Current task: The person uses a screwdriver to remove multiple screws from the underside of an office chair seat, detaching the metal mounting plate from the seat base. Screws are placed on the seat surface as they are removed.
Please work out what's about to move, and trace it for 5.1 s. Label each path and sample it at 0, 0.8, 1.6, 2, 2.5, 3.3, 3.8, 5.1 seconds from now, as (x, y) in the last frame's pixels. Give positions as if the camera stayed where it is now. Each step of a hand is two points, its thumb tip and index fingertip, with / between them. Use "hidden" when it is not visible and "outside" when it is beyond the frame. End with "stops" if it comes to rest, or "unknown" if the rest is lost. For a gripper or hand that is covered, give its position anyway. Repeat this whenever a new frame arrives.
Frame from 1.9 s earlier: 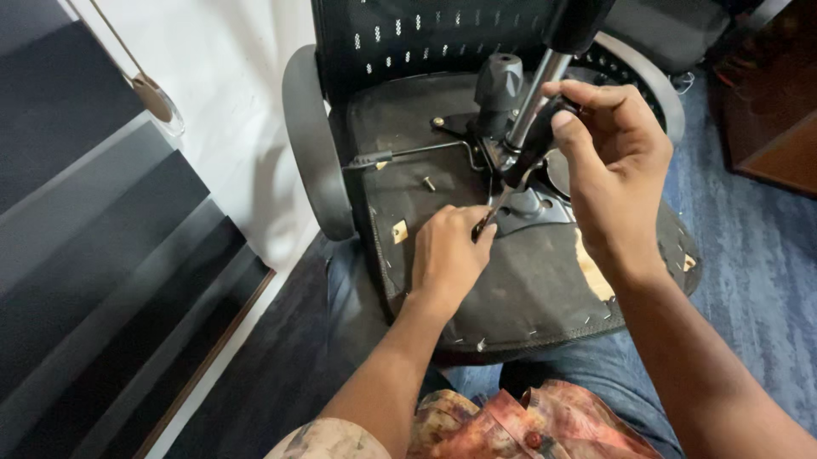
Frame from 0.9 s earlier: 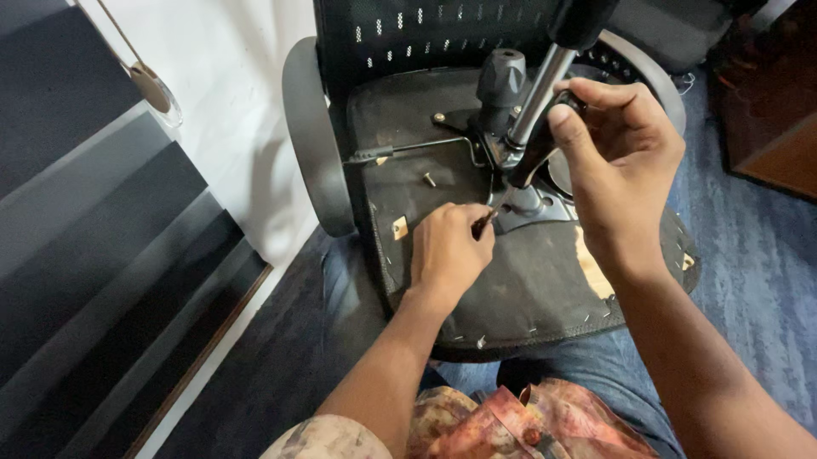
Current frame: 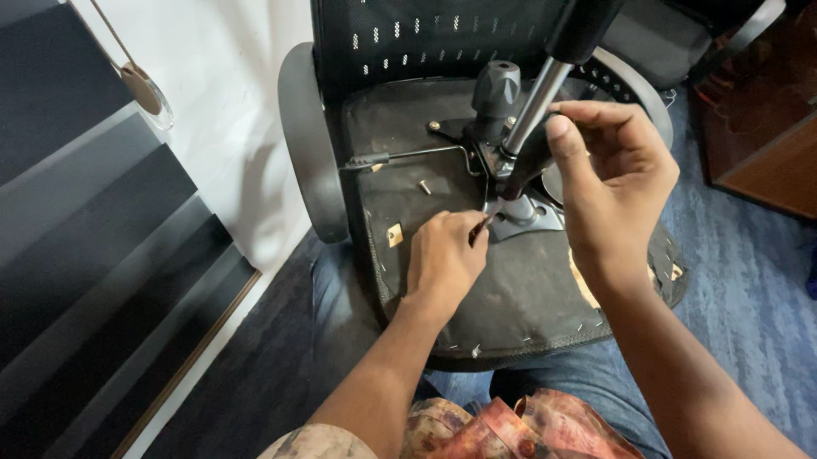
right hand: (555, 123)/(564, 114) (581, 136)/(579, 120) (567, 120)/(570, 126) (553, 141)/(574, 134) (569, 132)/(586, 139) (540, 127)/(567, 120) (561, 122)/(572, 117) (576, 142)/(581, 125)

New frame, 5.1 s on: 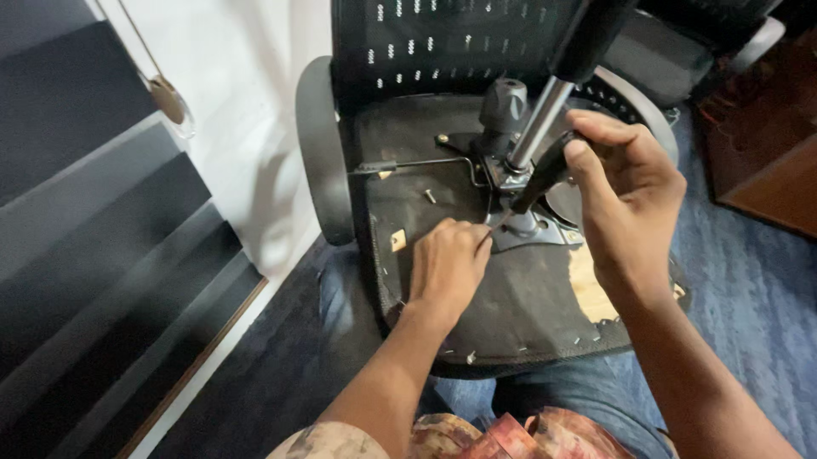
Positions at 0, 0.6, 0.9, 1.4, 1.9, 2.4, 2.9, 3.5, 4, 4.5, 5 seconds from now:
right hand: (579, 158)/(583, 142) (535, 148)/(556, 140) (556, 163)/(560, 148) (538, 163)/(546, 149) (544, 150)/(563, 146) (541, 154)/(554, 147) (551, 151)/(570, 148) (566, 163)/(570, 152) (537, 167)/(551, 157) (539, 165)/(560, 160) (555, 147)/(568, 147)

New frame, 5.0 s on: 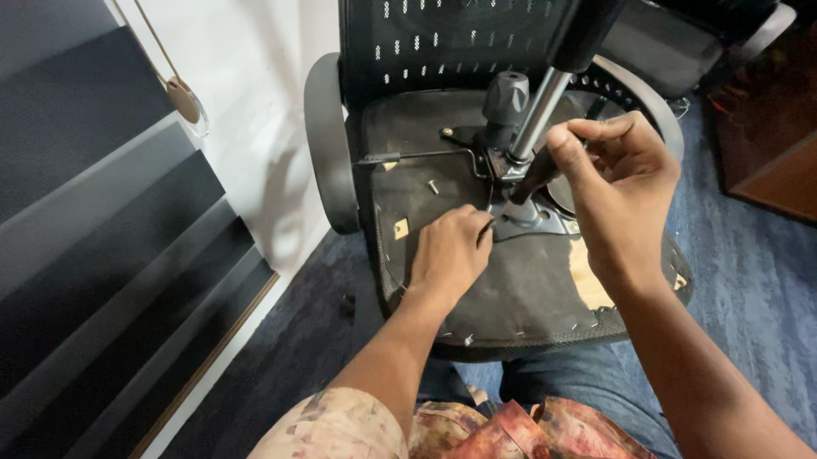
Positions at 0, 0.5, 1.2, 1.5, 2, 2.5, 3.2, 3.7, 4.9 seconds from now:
right hand: (559, 134)/(572, 134) (548, 139)/(573, 134) (579, 136)/(591, 119) (592, 135)/(593, 113) (565, 143)/(584, 122) (566, 143)/(575, 110) (579, 133)/(577, 115) (583, 136)/(587, 115) (560, 130)/(571, 127)

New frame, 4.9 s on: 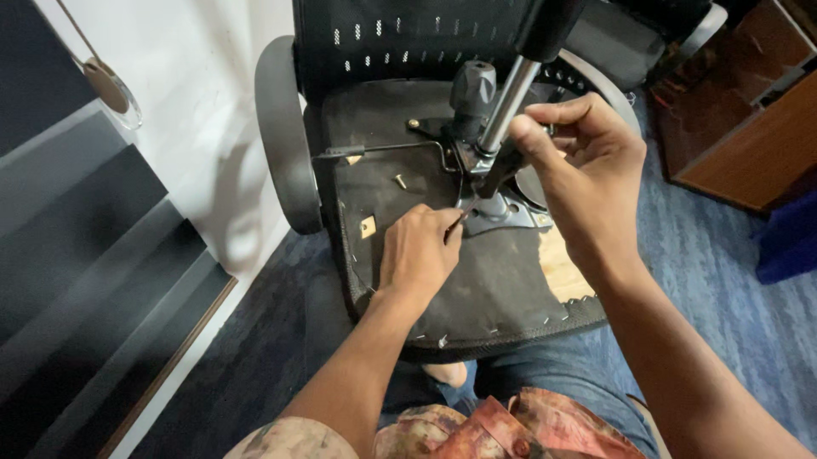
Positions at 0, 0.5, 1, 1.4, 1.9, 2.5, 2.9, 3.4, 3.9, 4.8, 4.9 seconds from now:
black-handled screwdriver: (498, 175) (496, 174) (495, 175) (493, 177) (490, 181) (491, 176) (489, 176) (506, 199) (485, 172) stops
right hand: (516, 119)/(527, 116) (530, 133)/(528, 123) (517, 140)/(528, 119) (529, 139)/(534, 128) (501, 136)/(536, 130) (531, 122)/(536, 123) (526, 124)/(524, 114) (509, 142)/(515, 116) (511, 137)/(517, 118) (514, 135)/(513, 121) (507, 128)/(512, 112)

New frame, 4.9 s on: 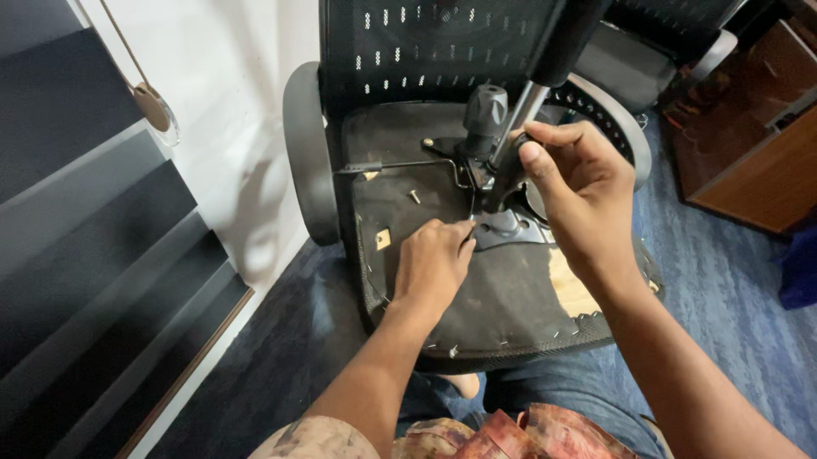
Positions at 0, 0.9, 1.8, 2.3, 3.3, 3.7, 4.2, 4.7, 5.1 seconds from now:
right hand: (525, 148)/(529, 134) (536, 146)/(538, 135) (526, 144)/(524, 135) (534, 151)/(539, 141) (518, 144)/(540, 138) (516, 146)/(534, 129) (515, 138)/(531, 130) (527, 134)/(548, 134) (517, 146)/(527, 138)

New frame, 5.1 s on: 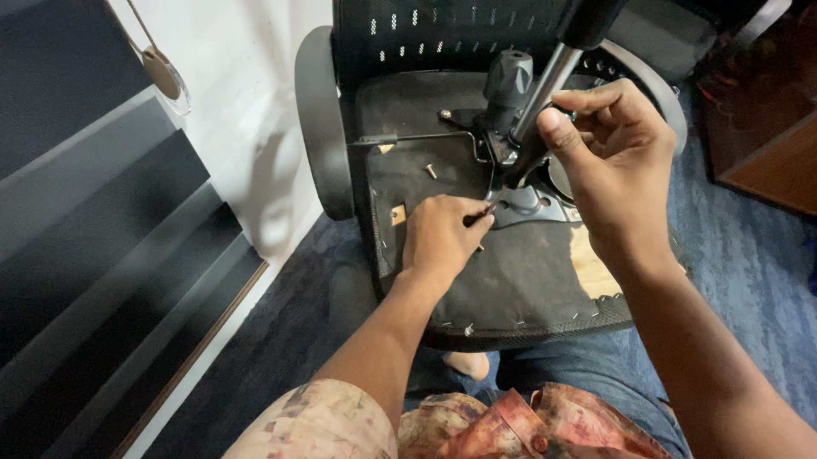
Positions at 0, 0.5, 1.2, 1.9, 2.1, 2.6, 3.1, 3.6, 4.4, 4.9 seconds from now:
right hand: (543, 110)/(555, 101) (544, 109)/(564, 107) (556, 112)/(566, 108) (547, 118)/(558, 103) (540, 122)/(561, 110) stops

